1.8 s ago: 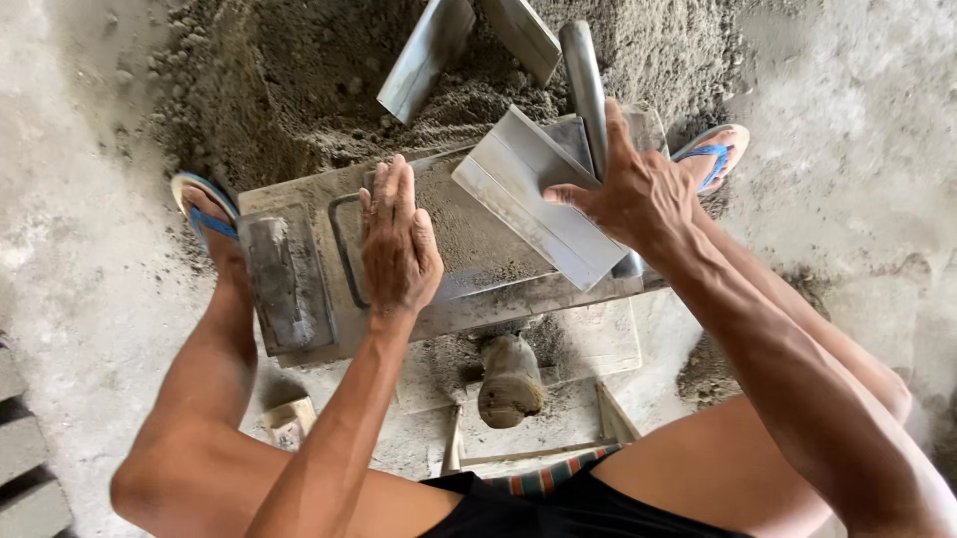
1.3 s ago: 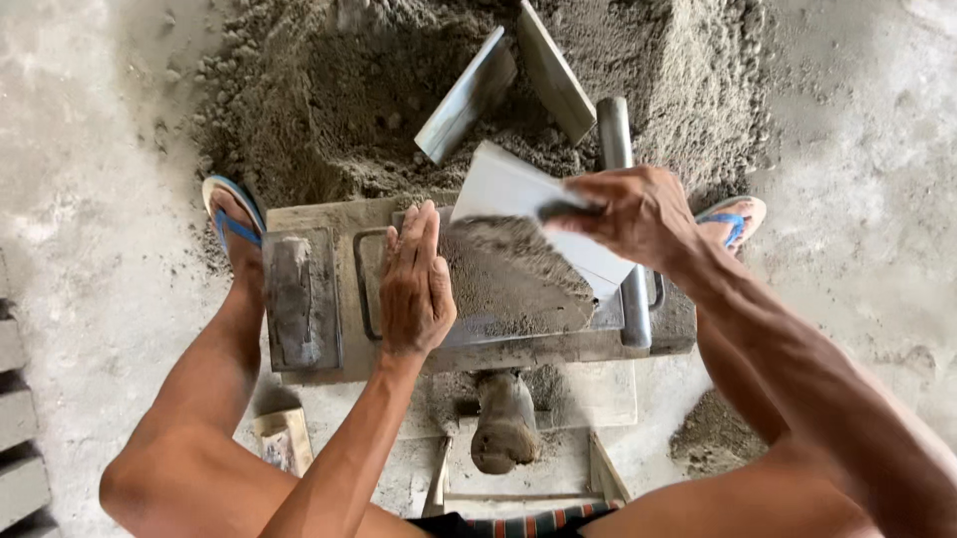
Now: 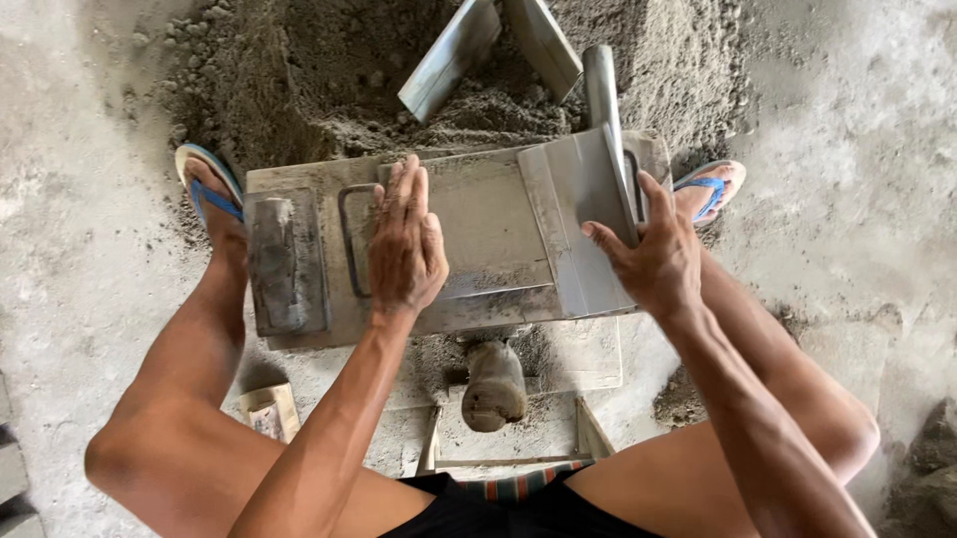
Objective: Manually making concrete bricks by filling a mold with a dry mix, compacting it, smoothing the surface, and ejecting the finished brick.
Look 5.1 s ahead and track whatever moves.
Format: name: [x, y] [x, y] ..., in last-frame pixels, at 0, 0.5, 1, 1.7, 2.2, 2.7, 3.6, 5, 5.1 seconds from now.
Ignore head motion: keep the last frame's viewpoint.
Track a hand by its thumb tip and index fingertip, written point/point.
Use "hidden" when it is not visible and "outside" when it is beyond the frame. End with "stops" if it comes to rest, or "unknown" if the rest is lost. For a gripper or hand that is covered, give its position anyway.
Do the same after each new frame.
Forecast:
flat gray scraper plate: [580, 224] [556, 222] [461, 232] outside [831, 423] hidden hidden hidden hidden
steel pipe: [610, 149] [610, 149] [610, 149] [610, 149] [610, 149] [610, 149] [607, 185] [578, 268] [545, 297]
metal press lid with raised grip: [287, 262] [287, 262] [287, 262] [287, 262] [287, 262] [287, 262] [372, 237] [486, 238] [476, 235]
left hand: [430, 223]/[426, 175] [426, 230]/[418, 183] [438, 238]/[417, 194] outside [912, 404]/[888, 380] [648, 258]/[644, 214] [396, 260]/[351, 222] [519, 284]/[485, 207] [471, 302]/[432, 204]
right hand: [582, 230]/[639, 182] [552, 233]/[591, 226] [469, 271]/[478, 251] outside [793, 450]/[829, 429] [671, 295]/[692, 258] [646, 248]/[644, 253] [561, 249]/[557, 257] [530, 263]/[524, 279]

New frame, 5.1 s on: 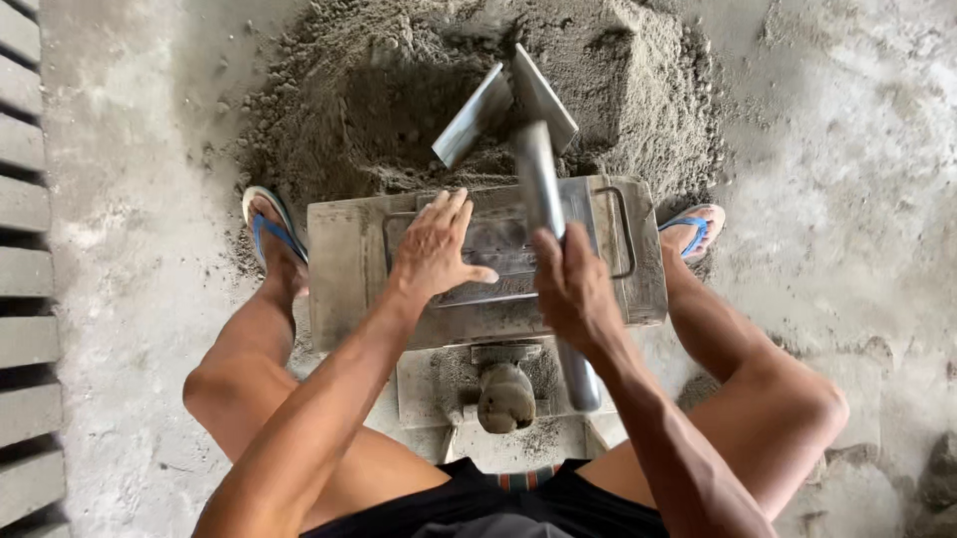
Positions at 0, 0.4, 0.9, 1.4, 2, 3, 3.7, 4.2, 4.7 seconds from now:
steel pipe: [556, 266] [545, 240] [533, 285] [535, 269] [535, 265] [625, 232] stops
steel brick mold with handles: [505, 244] [505, 244] [505, 244] [505, 244] [505, 244] [506, 245] [490, 174] [527, 414] [522, 397]
metal press lid with raised grip: [501, 244] [497, 246] [496, 247] [498, 249] [494, 253] [506, 247] [490, 178] [525, 423] [534, 496]
left hand: [498, 288]/[470, 213] [487, 294]/[464, 223] [489, 289]/[468, 220] [491, 293]/[468, 223] [493, 291]/[469, 222] [398, 214]/[399, 235] [386, 141]/[386, 172] [415, 366]/[419, 390] [437, 367]/[438, 387]
right hand: [545, 235]/[540, 256] [547, 256]/[526, 210] [505, 243]/[511, 282] [525, 244]/[524, 273] [522, 251]/[526, 282] [637, 201]/[630, 198] [579, 117]/[572, 121] [647, 357]/[635, 363] [612, 375]/[611, 388]

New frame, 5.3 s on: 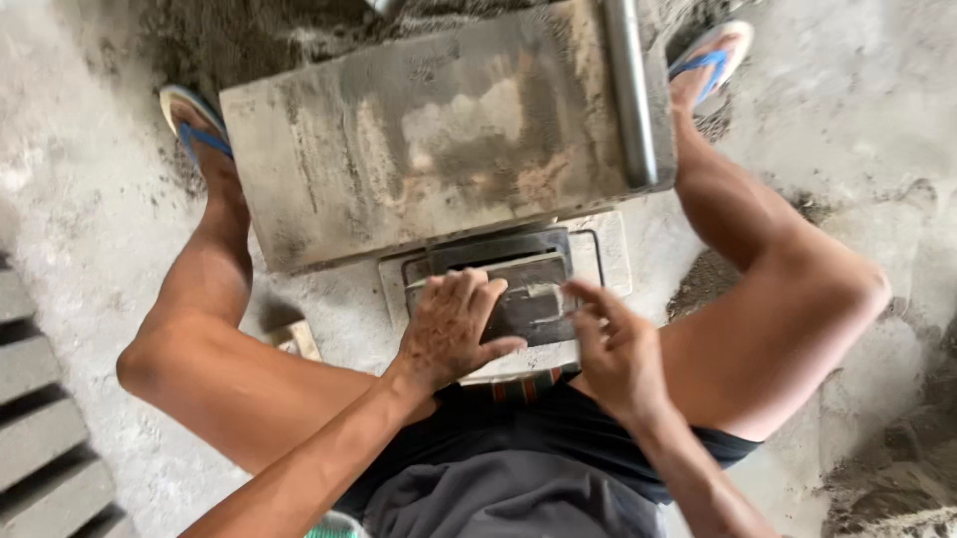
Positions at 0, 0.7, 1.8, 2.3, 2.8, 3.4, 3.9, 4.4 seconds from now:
metal press lid with raised grip: [516, 303] [338, 213] [268, 173] stops
fresh concrete brick: [516, 266] [516, 266] [489, 315] [124, 72] hidden hidden hidden outside
left hand: [526, 353]/[499, 290] [374, 237]/[326, 207] [388, 291]/[433, 299] [63, 158]/[194, 130] unknown
right hand: [584, 321]/[569, 289] [372, 214]/[342, 175] [591, 269]/[568, 273] [431, 98]/[432, 25] unknown

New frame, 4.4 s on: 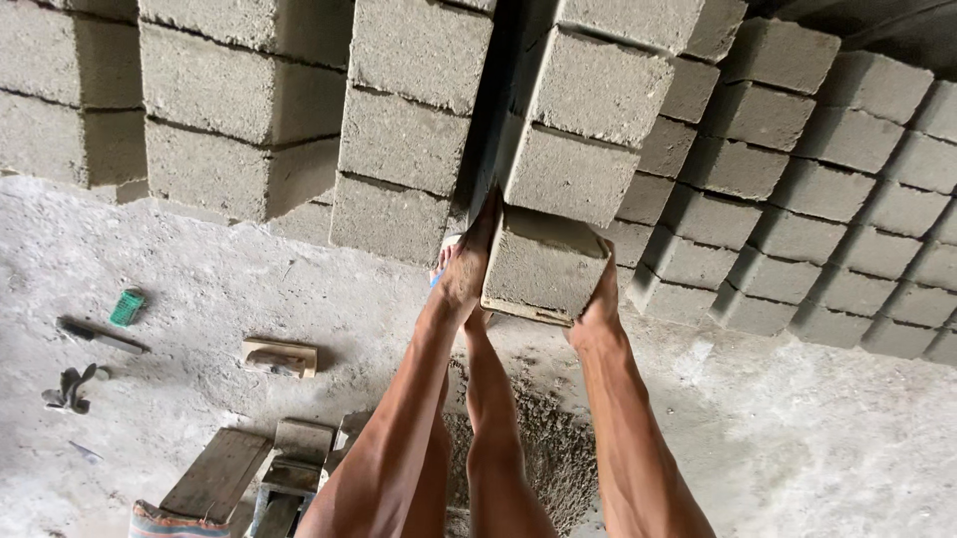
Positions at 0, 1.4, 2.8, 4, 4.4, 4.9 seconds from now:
black rectangular base plate: [526, 312] [515, 532] outside outside outside outside
left hand: [481, 259]/[475, 239] [420, 468]/[415, 396] outside outside outside outside
right hand: [607, 249]/[580, 248] [569, 484]/[538, 451] outside outside outside outside

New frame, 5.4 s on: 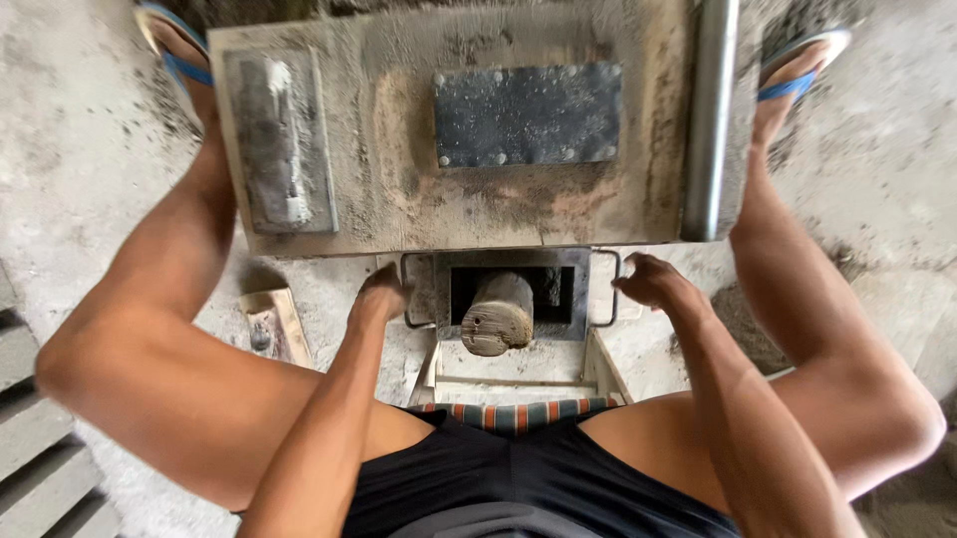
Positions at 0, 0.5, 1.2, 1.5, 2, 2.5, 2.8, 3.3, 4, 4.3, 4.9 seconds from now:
steel brick mold with handles: [510, 294] [524, 332] [525, 122] [525, 132] stops
bluish scooping paddle: outside outside outside outside outside outside outside outside outside outside [523, 28]
gray scooping paddle: outside outside outside outside outside outside outside outside outside outside [563, 144]
left hand: [407, 300]/[402, 303] [398, 306]/[406, 320] [323, 80]/[358, 115] outside outside outside outside outside outside outside [454, 36]/[485, 21]
right hand: [613, 295]/[626, 277] [645, 297]/[645, 323] [721, 60]/[685, 90] outside outside outside outside outside outside outside [654, 143]/[646, 143]

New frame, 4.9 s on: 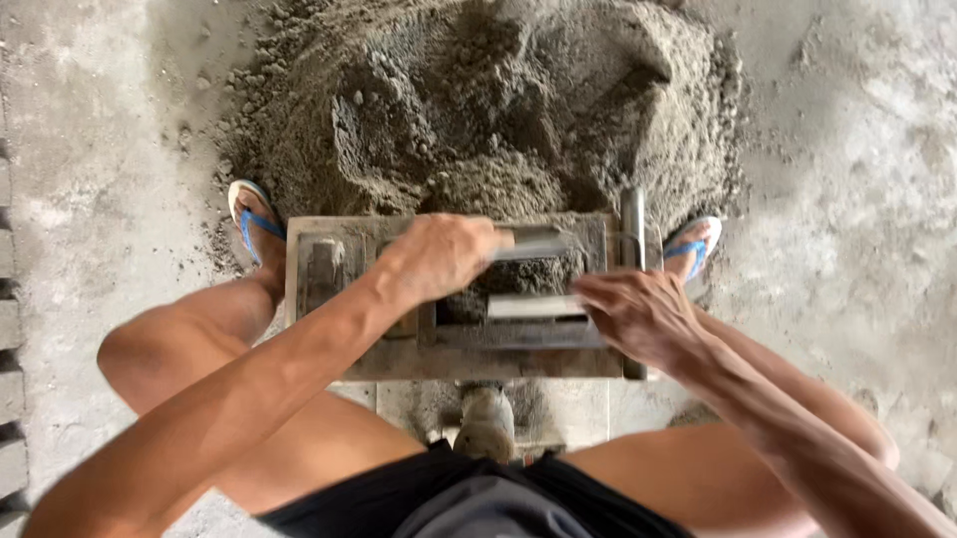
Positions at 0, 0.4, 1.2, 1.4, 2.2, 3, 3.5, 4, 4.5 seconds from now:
bluish scooping paddle: [516, 245] [456, 118] [396, 179] [439, 206] [516, 242] [454, 228] [509, 250] [353, 256] [393, 199]
gray scooping paddle: [541, 308] [528, 180] [486, 182] [488, 244] [533, 373] [520, 243] [539, 392] [681, 298] [652, 224]
left hand: [478, 254]/[495, 244] [446, 145]/[441, 131] [392, 194]/[379, 174] [430, 267]/[420, 239] [477, 266]/[510, 248] [449, 300]/[437, 271] [474, 281]/[498, 254] [358, 297]/[349, 250] [385, 206]/[383, 202]
right hand: [595, 317]/[592, 315] [549, 168]/[547, 171] [507, 180]/[505, 182] [534, 244]/[502, 250] [591, 334]/[576, 314] [591, 281]/[546, 257] [595, 348]/[585, 341] [715, 339]/[712, 344] [642, 245]/[649, 264]

